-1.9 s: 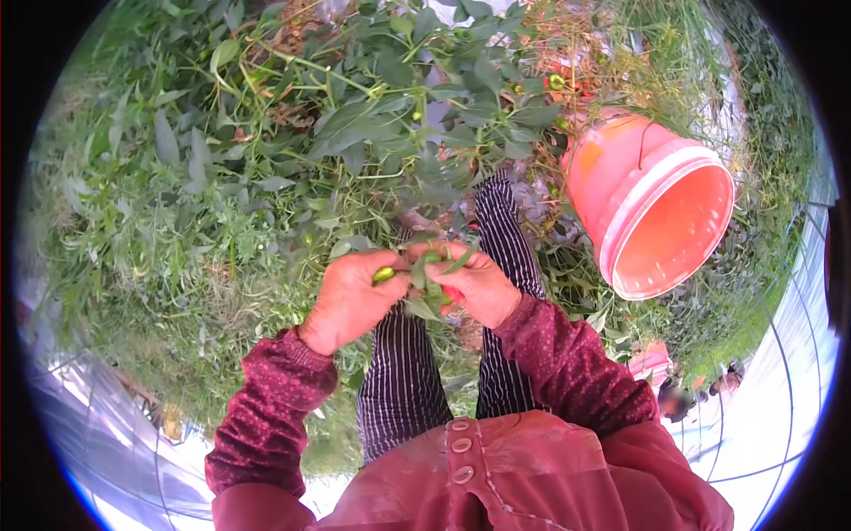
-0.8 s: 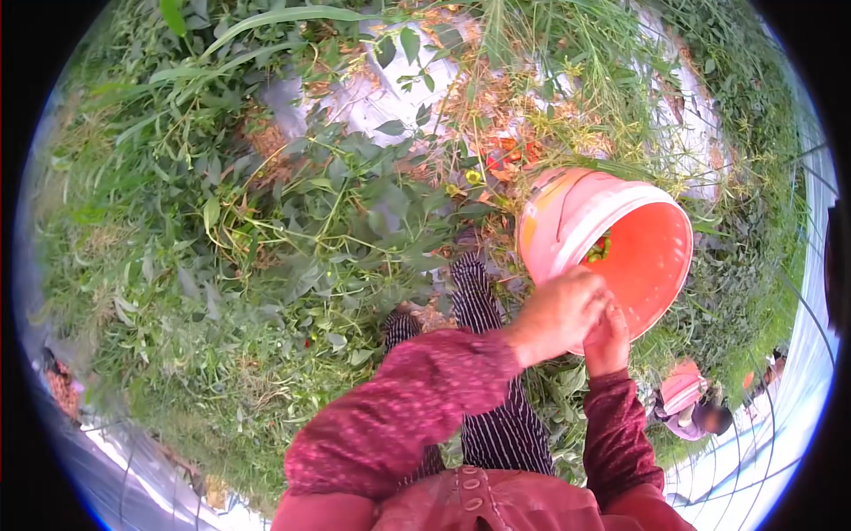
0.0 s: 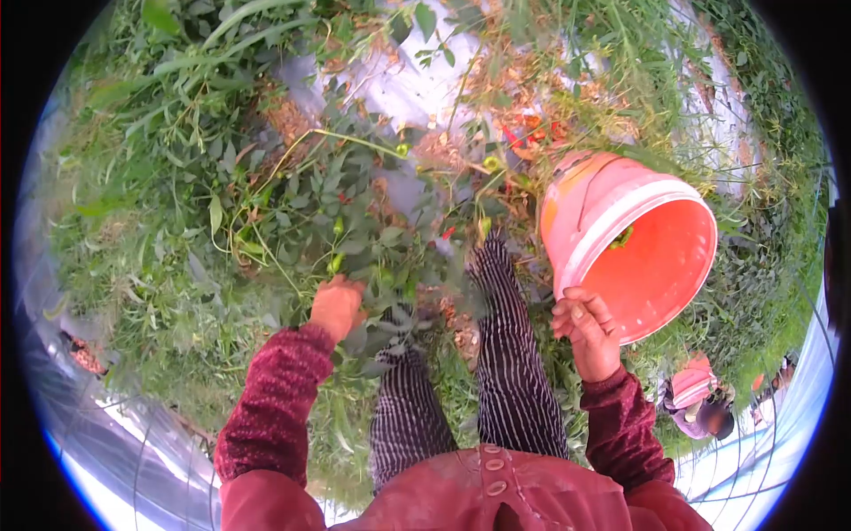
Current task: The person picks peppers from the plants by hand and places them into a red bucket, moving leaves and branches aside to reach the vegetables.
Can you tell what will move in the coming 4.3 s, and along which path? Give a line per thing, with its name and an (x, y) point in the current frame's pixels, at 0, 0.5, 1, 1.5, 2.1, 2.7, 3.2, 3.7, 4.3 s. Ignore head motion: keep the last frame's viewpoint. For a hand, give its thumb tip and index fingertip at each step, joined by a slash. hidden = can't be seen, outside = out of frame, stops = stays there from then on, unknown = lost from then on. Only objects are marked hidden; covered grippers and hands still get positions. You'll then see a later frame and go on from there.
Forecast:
long-stemmed pepper plant: (359, 246) (318, 260) (315, 279) (315, 269) (307, 263) (300, 266) (299, 265) (307, 270) (296, 284)
small green peppers: (335, 263) (343, 266) (323, 304) hidden hidden (321, 367) (296, 303) (305, 319) (313, 335)
glossy green peppers: (250, 244) (250, 244) (250, 244) (250, 244) (250, 244) (250, 244) (250, 244) (255, 298) (268, 367)
leafy pepper sprig: (233, 226) (233, 226) (233, 226) (233, 226) (233, 226) (233, 226) (233, 226) (217, 245) (217, 284)
left hand: (360, 314)/(356, 284) (325, 349)/(332, 337) (335, 355)/(342, 340) (349, 359)/(359, 344) (354, 358)/(364, 342) (363, 365)/(366, 347) (349, 369)/(360, 354) (253, 259)/(251, 239) (283, 366)/(281, 357)
right hand: (576, 309)/(567, 293) (391, 303)/(384, 290) (359, 311)/(368, 306) (335, 313)/(325, 306) (331, 314)/(331, 310) (312, 383)/(314, 373) (285, 311)/(287, 307) (299, 327)/(302, 321) (307, 344)/(307, 335)

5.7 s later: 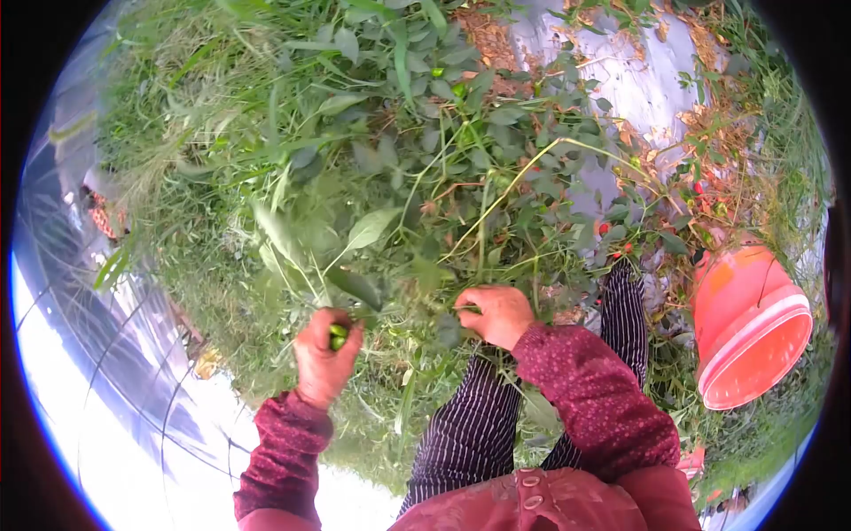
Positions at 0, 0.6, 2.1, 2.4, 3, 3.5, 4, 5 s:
long-stemmed pepper plant: (499, 239) (528, 200) (528, 200) (528, 200) (528, 200) (528, 200) (528, 200) (551, 271)
glossy green peppers: (338, 336) (342, 392) (242, 336) (287, 388) (336, 383) (434, 365) (790, 370) hidden
leafy pepper sprig: (319, 255) (276, 296) (306, 271) (302, 265) (291, 300) hidden hidden hidden
left hand: (357, 324)/(344, 326) (372, 382)/(360, 378) (270, 350)/(273, 347) (316, 407)/(321, 392) (292, 378)/(285, 369) (467, 393)/(505, 335) (787, 387)/(787, 362) (549, 304)/(554, 293)
right hand: (464, 318)/(463, 308) (382, 349)/(384, 332) (380, 325)/(395, 317) (368, 324)/(383, 310) (389, 355)/(395, 348) (430, 312)/(434, 253) (747, 385)/(741, 353) (594, 247)/(592, 218)

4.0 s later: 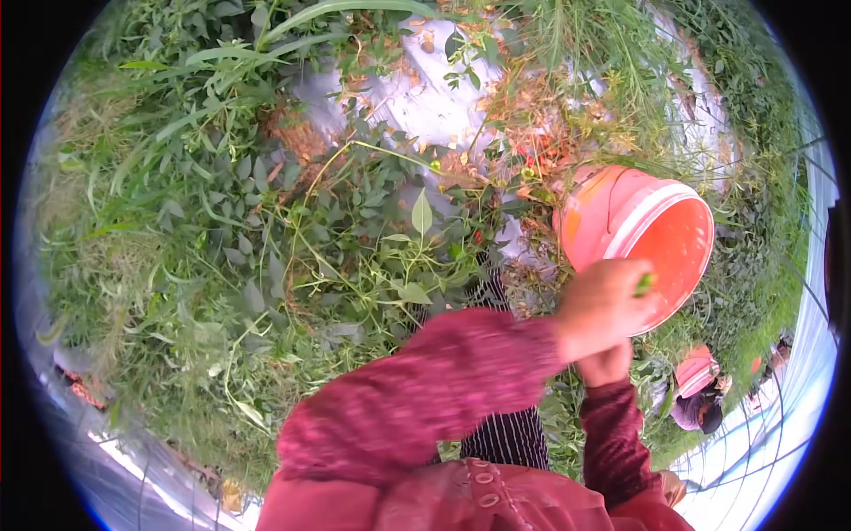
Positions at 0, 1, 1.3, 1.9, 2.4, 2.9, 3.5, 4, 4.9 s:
long-stemmed pepper plant: (366, 246) (412, 303) (420, 316) (421, 290) (428, 305) (414, 318) (401, 329) (405, 327) (410, 332)
handful of green peppers: hidden hidden hidden hidden hidden hidden (414, 399) (438, 389) (481, 369)
left hand: (651, 301)/(642, 276) (409, 331)/(413, 320) (369, 235)/(363, 220) (381, 272)/(374, 247) (389, 342)/(394, 333) (382, 351)/(386, 329) (370, 345)/(369, 321) (376, 341)/(373, 318) (366, 350)/(375, 316)
right hand: (618, 314)/(599, 288) (394, 283)/(384, 263) (432, 322)/(430, 310) (476, 278)/(478, 267) (477, 263)/(471, 252) (441, 383)/(436, 372) (422, 406)/(411, 389) (425, 374)/(416, 368) (470, 371)/(470, 366)

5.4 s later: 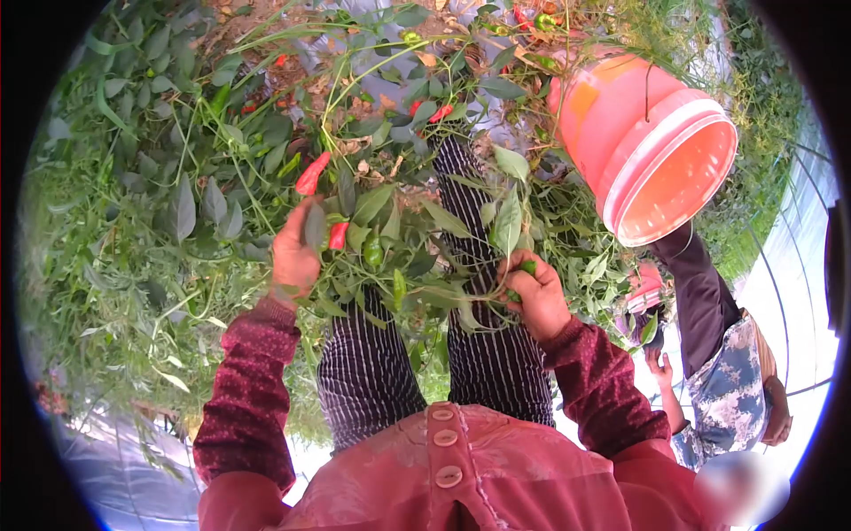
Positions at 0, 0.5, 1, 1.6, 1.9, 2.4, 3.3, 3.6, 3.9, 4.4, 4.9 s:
long-stemmed pepper plant: (370, 212) (390, 214) (390, 213) (377, 214) (384, 207) (382, 207) (378, 195) (378, 204) (378, 196) stops
handful of green peppers: (523, 273) (572, 258) (585, 253) (597, 249) (570, 271) (430, 276) (440, 249) (489, 267) (458, 277) (434, 275) (493, 339)
left hand: (306, 247)/(320, 197) (330, 234)/(337, 198) (333, 229)/(342, 198) (326, 231)/(332, 198) (336, 217)/(338, 189) (335, 215)/(339, 188) (335, 216)/(338, 190) (328, 210)/(330, 185) (326, 206)/(330, 179) (329, 203)/(332, 178) (321, 211)/(328, 183)
right hand: (508, 280)/(507, 275) (559, 261)/(551, 250) (472, 219)/(491, 202) (604, 224)/(594, 226) (557, 287)/(531, 271) (412, 292)/(422, 269) (423, 237)/(417, 230) (487, 241)/(474, 248) (443, 294)/(435, 282) (411, 292)/(407, 280) (485, 368)/(467, 350)

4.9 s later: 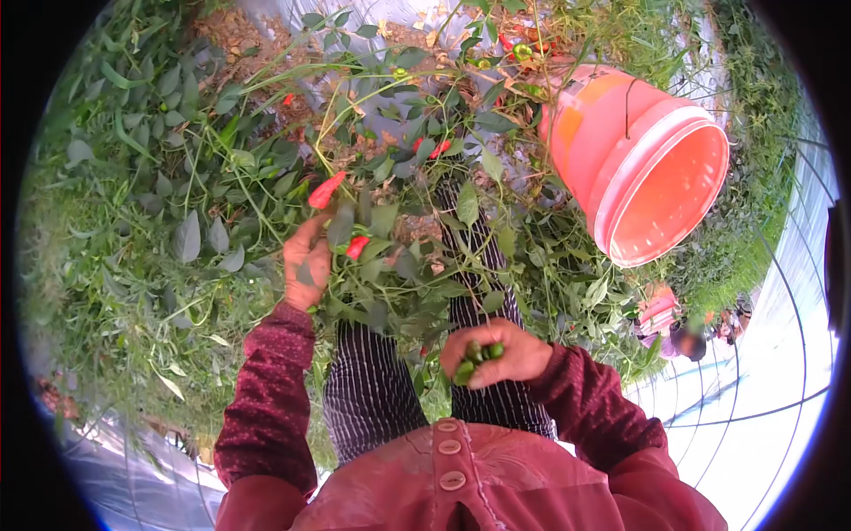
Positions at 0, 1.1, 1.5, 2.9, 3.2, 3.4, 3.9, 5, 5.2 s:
long-stemmed pepper plant: (375, 228) (371, 240) (371, 237) (360, 227) (355, 243) (358, 246) (340, 212) (345, 219) (364, 245)
handful of green and red peppers: hidden hidden hidden (384, 169) hidden hidden hidden hidden (378, 336)
left hand: (326, 242)/(332, 216) (316, 256)/(323, 234) (324, 261)/(334, 239) (327, 255)/(332, 233) (329, 260)/(338, 237) (329, 253)/(335, 228) (320, 245)/(319, 221) (330, 252)/(332, 227) (335, 272)/(338, 243)
right hand: (467, 386)/(451, 369) (556, 229)/(533, 222) (404, 141)/(399, 136) (369, 181)/(361, 173) (339, 221)/(322, 208) (332, 212)/(330, 199) (346, 261)/(337, 243) (356, 278)/(339, 259) (383, 341)/(380, 322)

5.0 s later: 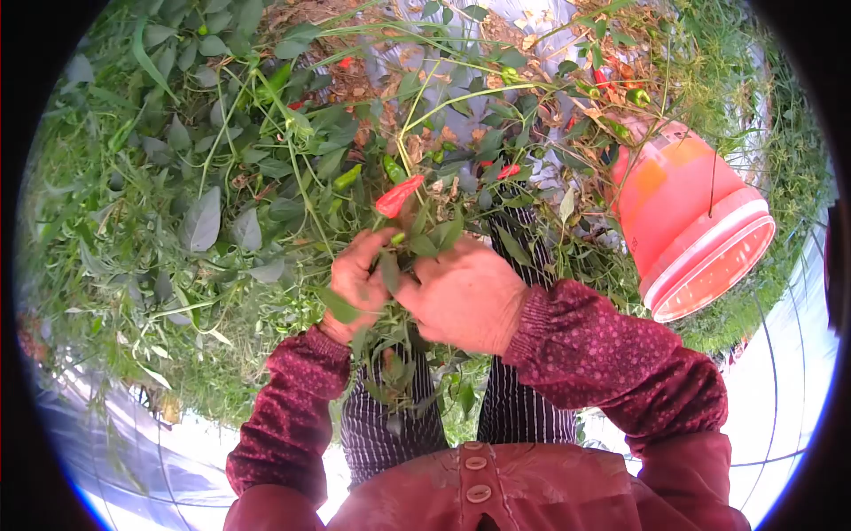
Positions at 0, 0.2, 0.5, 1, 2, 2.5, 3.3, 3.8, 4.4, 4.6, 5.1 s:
long-stemmed pepper plant: (425, 232) (435, 263) (433, 284) (432, 288) (438, 282) (449, 277) (440, 254) (439, 217) stops
handful of green and red peppers: hidden (442, 374) (490, 294) (457, 248) (418, 198) (459, 220) (451, 300) (373, 242) hidden hidden hidden
left hand: (391, 264)/(399, 234) (390, 286)/(402, 255) (385, 310)/(400, 281) (403, 312)/(420, 283) (400, 307)/(419, 280) (405, 305)/(423, 276) (404, 302)/(411, 284) (392, 308)/(397, 282) (351, 192)/(355, 174) (365, 183)/(374, 157) (342, 189)/(349, 172)
right hand: (431, 308)/(415, 283) (449, 382)/(445, 359) (478, 322)/(465, 293) (388, 189)/(400, 174) (415, 213)/(414, 195) (456, 213)/(457, 204) (445, 308)/(440, 290) (370, 254)/(358, 224) (332, 280)/(334, 260) (336, 284)/(338, 268) (331, 285)/(328, 271)

